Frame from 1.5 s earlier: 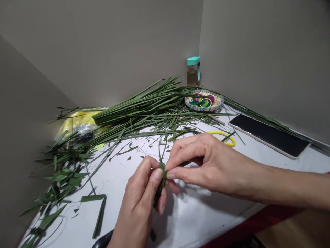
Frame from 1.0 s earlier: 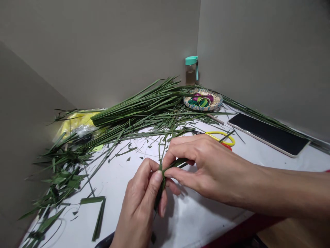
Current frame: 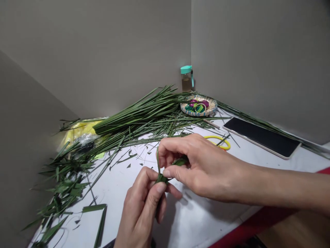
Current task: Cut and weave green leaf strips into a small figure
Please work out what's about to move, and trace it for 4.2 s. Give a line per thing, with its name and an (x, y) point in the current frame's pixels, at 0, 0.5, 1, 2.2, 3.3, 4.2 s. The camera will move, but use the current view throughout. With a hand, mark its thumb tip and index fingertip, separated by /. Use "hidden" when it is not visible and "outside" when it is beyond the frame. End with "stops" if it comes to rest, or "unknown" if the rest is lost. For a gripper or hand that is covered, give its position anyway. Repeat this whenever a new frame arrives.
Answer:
woven green leaf figure: (161, 179) (157, 176) (160, 182) (167, 185) (162, 178) (160, 189)
left hand: (164, 176)/(165, 195) (158, 171)/(154, 185) (162, 176)/(158, 189) (169, 177)/(168, 189) (161, 180)/(166, 192) (163, 178)/(170, 193)
right hand: (170, 167)/(166, 171) (176, 162)/(166, 166) (191, 167)/(181, 154) (190, 191)/(167, 174) (169, 163)/(174, 177) (174, 184)/(159, 193)

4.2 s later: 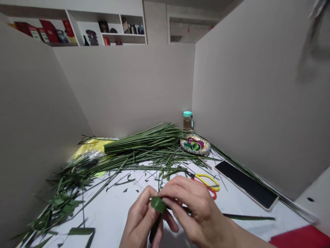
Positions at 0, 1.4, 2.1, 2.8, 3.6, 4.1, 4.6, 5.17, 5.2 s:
woven green leaf figure: (158, 205) (155, 197) (159, 201) (162, 205) (161, 205) (160, 206) (157, 202) (151, 195) (150, 194)
left hand: (161, 197)/(164, 213) (160, 195)/(160, 212) (159, 201)/(160, 215) (164, 205)/(170, 215) (162, 204)/(164, 218) (160, 206)/(164, 216) (158, 204)/(162, 216) (150, 195)/(155, 203) (149, 194)/(154, 202)
right hand: (168, 200)/(158, 205) (171, 199)/(160, 208) (168, 186)/(168, 196) (169, 180)/(162, 178) (164, 181)/(149, 181) (168, 193)/(164, 213) (165, 194)/(148, 185) (161, 196)/(156, 203) (162, 195)/(156, 197)

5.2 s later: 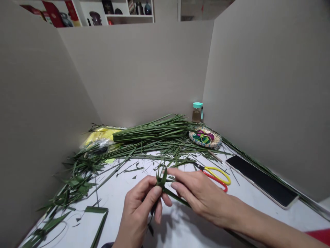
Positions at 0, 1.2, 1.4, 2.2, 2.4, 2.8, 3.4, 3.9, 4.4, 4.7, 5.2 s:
left hand: (161, 183)/(165, 190) (159, 182)/(160, 193) (162, 183)/(162, 194) (161, 186)/(159, 174) (160, 185)/(158, 176) (158, 183)/(155, 175) (160, 184)/(159, 179) (160, 184)/(158, 179) (163, 184)/(159, 178) (162, 186)/(160, 177) (164, 187)/(163, 179)
right hand: (174, 184)/(167, 186) (167, 190)/(162, 193) (174, 192)/(168, 197) (172, 189)/(167, 188) (172, 185)/(168, 192) (169, 188)/(163, 187) (171, 185)/(164, 187) (167, 187)/(161, 178) (165, 182)/(160, 177) (165, 183)/(157, 182) (171, 187)/(166, 185)

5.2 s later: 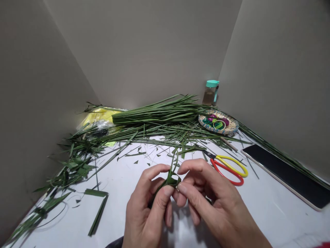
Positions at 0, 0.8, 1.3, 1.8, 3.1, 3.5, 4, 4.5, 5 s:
woven green leaf figure: (171, 180) (173, 182) (174, 182) (179, 190) (172, 184) (169, 185) (173, 189) (165, 185) (167, 182)
left hand: (170, 181)/(168, 170) (172, 181)/(174, 177) (171, 181)/(171, 187) (176, 189)/(177, 201) (169, 182)/(162, 175) (165, 182)/(160, 179) (174, 187)/(170, 179) (169, 185)/(164, 179) (170, 182)/(168, 180)
right hand: (180, 182)/(174, 179) (180, 186)/(181, 199) (186, 189)/(182, 190) (182, 188)/(182, 194) (184, 193)/(175, 184) (185, 191)/(181, 198) (190, 194)/(186, 212) (181, 196)/(171, 202) (184, 192)/(176, 204)

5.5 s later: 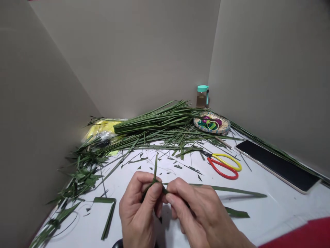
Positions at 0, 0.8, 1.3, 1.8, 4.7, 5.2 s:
woven green leaf figure: (157, 184) (156, 180) (164, 184) (166, 185) (177, 196) (183, 201)
left hand: (160, 179)/(157, 184) (157, 166)/(165, 169) (167, 167)/(173, 171) (174, 178)/(177, 180) (179, 193)/(179, 190) unknown
right hand: (176, 195)/(171, 212) (178, 181)/(171, 187) (182, 221)/(173, 214) (176, 211)/(171, 217) unknown

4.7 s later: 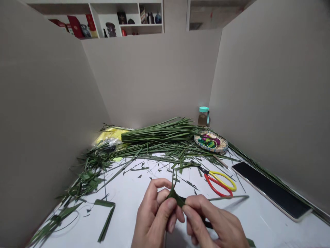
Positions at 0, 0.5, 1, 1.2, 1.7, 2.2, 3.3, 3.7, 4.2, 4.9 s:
woven green leaf figure: (174, 196) (178, 199) (172, 197) (174, 201) (172, 201) (169, 214) (167, 178) (164, 179) (165, 180) (167, 190)

